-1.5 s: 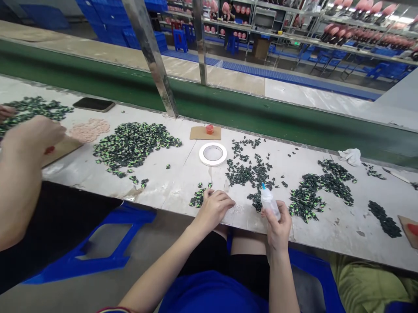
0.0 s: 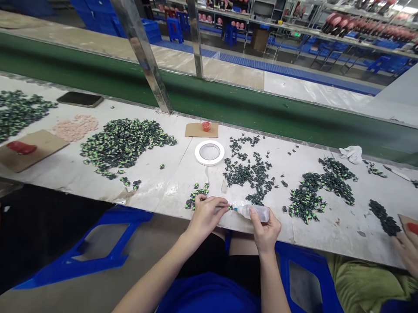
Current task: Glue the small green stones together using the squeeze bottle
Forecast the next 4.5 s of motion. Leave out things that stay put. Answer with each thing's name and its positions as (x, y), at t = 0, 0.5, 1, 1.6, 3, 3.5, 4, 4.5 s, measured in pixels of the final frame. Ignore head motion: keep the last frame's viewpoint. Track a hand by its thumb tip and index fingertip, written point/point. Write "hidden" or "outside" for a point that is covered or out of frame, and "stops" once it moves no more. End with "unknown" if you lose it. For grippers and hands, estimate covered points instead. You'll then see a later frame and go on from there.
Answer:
clear squeeze bottle with blue tip: (255, 213) (268, 207) (229, 192) stops
small green and black stone: (231, 207) (231, 208) (224, 212) (221, 213) (237, 204) (238, 210) (239, 212) (243, 214)
small dark green stone: hidden hidden hidden hidden (241, 204) (240, 208) (242, 211) (245, 213)
left hand: (227, 208)/(228, 206) (226, 207)/(230, 204) (219, 210)/(225, 213) (214, 212)/(220, 213) (230, 205)/(236, 203) (233, 209)/(240, 209) (236, 213)/(241, 212) (236, 211)/(245, 213)
right hand: (252, 208)/(254, 218) (263, 205)/(265, 204) (223, 201)/(235, 186) (242, 182)/(239, 182) (244, 206)/(239, 203) (242, 211)/(239, 207) (242, 216)/(242, 208) (243, 217)/(246, 204)

